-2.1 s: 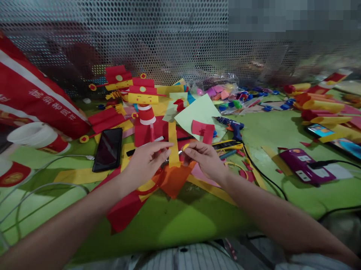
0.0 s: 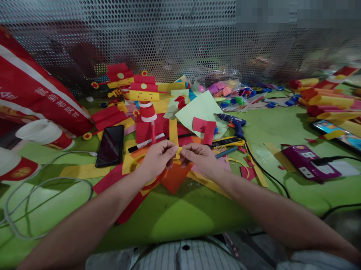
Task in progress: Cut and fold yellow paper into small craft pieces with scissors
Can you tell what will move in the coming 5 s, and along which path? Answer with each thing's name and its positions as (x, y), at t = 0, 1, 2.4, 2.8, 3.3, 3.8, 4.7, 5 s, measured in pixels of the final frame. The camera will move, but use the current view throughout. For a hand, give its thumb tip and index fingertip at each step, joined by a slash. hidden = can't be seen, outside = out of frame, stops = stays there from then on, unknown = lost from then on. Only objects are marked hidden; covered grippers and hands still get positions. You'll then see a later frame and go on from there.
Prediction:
yellow paper strip: (174, 137) (174, 137) (164, 142) (164, 142) (165, 140) (160, 140) (182, 139) (185, 137)
left hand: (179, 148)/(176, 155) (161, 156)/(159, 160) (174, 147)/(172, 156) (169, 143)/(165, 151) (171, 143)/(168, 153) (159, 134)/(156, 141) (183, 158)/(176, 141) (181, 156)/(178, 156)
right hand: (177, 152)/(181, 156) (189, 151)/(179, 149) (175, 161)/(177, 158) (178, 155)/(179, 157) (183, 159)/(183, 157) (185, 160)/(181, 165) (176, 155)/(179, 157) (179, 149)/(182, 153)

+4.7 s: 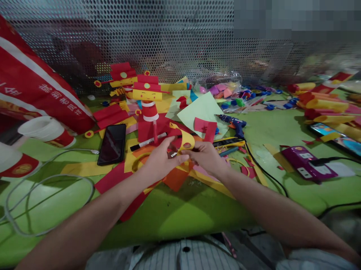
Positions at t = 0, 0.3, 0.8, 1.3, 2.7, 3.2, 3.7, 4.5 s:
red and yellow handled scissors: (164, 161) (164, 161) (164, 161) (164, 161) hidden (176, 155) stops
yellow paper strip: (186, 137) (189, 136) (179, 138) (181, 133) (194, 127) (194, 123) (195, 123) (198, 121)
left hand: (186, 156)/(179, 140) (183, 154)/(180, 154) (178, 151)/(176, 148) (183, 147)/(177, 154) unknown
right hand: (179, 153)/(182, 156) (183, 148)/(185, 152) (186, 156)/(180, 149) (185, 145)/(189, 154) (196, 134)/(198, 136) (195, 136)/(200, 137) (193, 138)/(198, 138) (196, 138)/(197, 139)

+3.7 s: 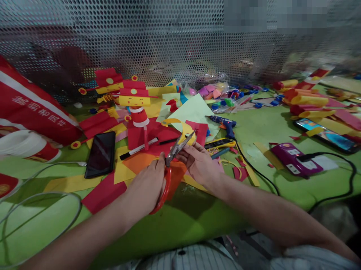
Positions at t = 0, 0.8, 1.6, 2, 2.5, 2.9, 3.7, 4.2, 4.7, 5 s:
red and yellow handled scissors: (168, 161) (166, 161) (165, 160) (164, 160) (162, 160) (160, 161) stops
yellow paper strip: (183, 129) (185, 127) (185, 127) (185, 127) (184, 129) (179, 131) (172, 136) (169, 140) stops
left hand: (155, 182)/(165, 158) (150, 175)/(161, 155) (151, 171)/(158, 154) (148, 171)/(157, 155) (146, 169)/(157, 154) (141, 172)/(155, 156) (140, 173)/(153, 159) stops

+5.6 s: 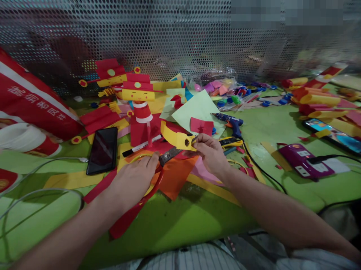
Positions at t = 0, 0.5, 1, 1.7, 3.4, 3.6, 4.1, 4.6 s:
red and yellow handled scissors: (162, 160) (162, 160) (162, 160) (163, 160) (169, 158) (171, 160) stops
yellow paper strip: (175, 138) (175, 139) (178, 140) (179, 141) (173, 129) stops
left hand: (142, 171)/(154, 157) (142, 171)/(153, 160) (145, 170)/(157, 157) (146, 171)/(158, 157) (165, 171)/(168, 152) (164, 175)/(167, 151) (166, 177)/(171, 151) (162, 172)/(168, 152)
right hand: (192, 146)/(195, 144) (192, 146)/(194, 145) (191, 146)/(194, 145) (190, 151)/(188, 150) (191, 146)/(193, 147) (195, 145)/(197, 146) (193, 148)/(195, 149) (193, 149)/(196, 150)

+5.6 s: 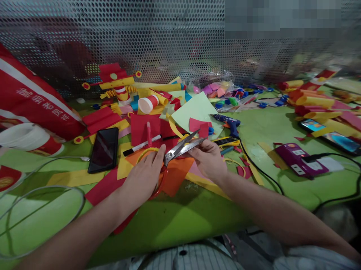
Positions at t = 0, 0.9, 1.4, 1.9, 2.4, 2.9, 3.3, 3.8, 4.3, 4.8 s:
red and yellow handled scissors: (167, 157) (163, 157) (160, 156) (157, 149) (161, 149) (163, 150) (157, 146) stops
small yellow paper disc: (188, 145) (185, 147) (184, 145) (181, 145) (174, 159) (177, 156) (174, 157) stops
left hand: (152, 168)/(163, 147) (147, 166)/(161, 150) (146, 164)/(159, 149) (160, 150)/(160, 152) (175, 163)/(170, 145) (175, 161)/(171, 147) (173, 158)/(170, 144) (172, 159)/(167, 141) stops
right hand: (188, 148)/(188, 148) (184, 152)/(187, 149) (182, 150)/(184, 149) (185, 146)/(183, 147) (173, 162)/(176, 162) (176, 158)/(178, 157) (176, 160)/(176, 156) stops

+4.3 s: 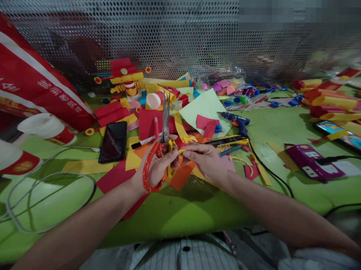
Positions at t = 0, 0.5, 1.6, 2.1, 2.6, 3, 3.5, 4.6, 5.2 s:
red and yellow handled scissors: (165, 137) (166, 138) (169, 140) (166, 137) (160, 144) (168, 163) (171, 163) stops
small yellow paper disc: (182, 151) (182, 152) (181, 153) (179, 153) (199, 131) (208, 125) (196, 161) hidden hidden
left hand: (180, 150)/(177, 136) (180, 152)/(176, 136) (182, 155)/(179, 140) (178, 151)/(177, 138) (159, 156)/(162, 145) (159, 173)/(167, 162) (185, 131)/(185, 139) (184, 143)/(188, 142) (191, 140)/(192, 139)
right hand: (183, 155)/(183, 150) (184, 155)/(183, 150) (185, 154)/(181, 151) (180, 154)/(181, 153) (203, 129)/(205, 132) (209, 125)/(213, 126) (197, 159)/(195, 158) (191, 149)/(190, 153) (191, 137)/(194, 139)

